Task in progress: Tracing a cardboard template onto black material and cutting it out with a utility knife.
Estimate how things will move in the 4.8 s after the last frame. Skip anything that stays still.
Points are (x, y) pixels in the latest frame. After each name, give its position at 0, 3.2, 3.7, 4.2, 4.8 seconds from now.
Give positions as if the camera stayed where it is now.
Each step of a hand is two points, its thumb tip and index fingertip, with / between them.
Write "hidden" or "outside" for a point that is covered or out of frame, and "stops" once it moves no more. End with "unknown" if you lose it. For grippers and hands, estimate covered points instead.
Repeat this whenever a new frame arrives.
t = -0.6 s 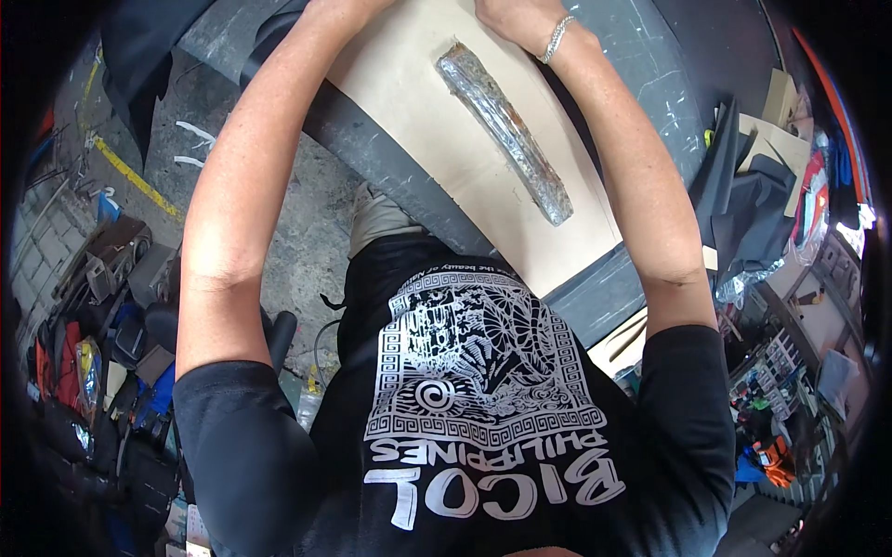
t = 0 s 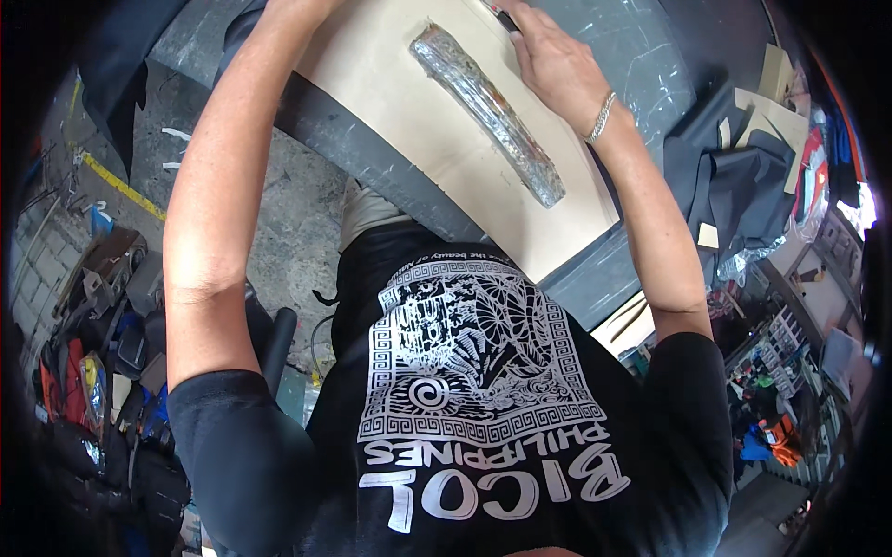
utility knife: (505, 19) (606, 176) (605, 199) (586, 213) (592, 176)
long black offcut strip: (539, 73) (539, 73) (539, 73) outside (449, 128)
short black offcut strip: hidden (554, 202) (554, 202) (585, 210) (572, 227)
right hand: (526, 36)/(509, 4) (619, 198)/(612, 167) (592, 210)/(612, 187) (583, 229)/(595, 214) (580, 184)/(600, 184)

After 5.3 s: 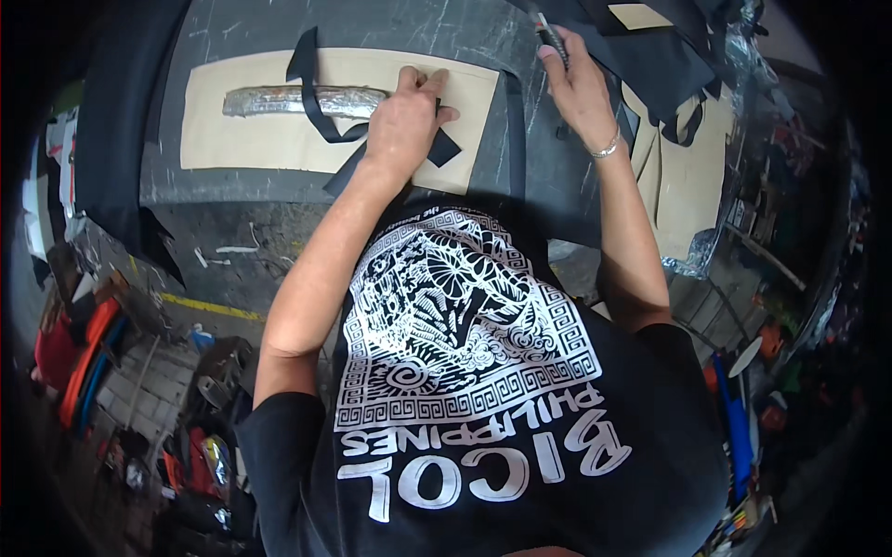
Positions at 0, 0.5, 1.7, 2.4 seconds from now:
utility knife: (552, 40) (429, 50) (447, 60) (497, 70)
left hand: (458, 112)/(444, 76) (467, 117)/(439, 72) (471, 119)/(434, 71) (462, 109)/(474, 66)
right hand: (544, 48)/(554, 31) (454, 59)/(429, 41) (470, 66)/(449, 50) (517, 81)/(488, 59)

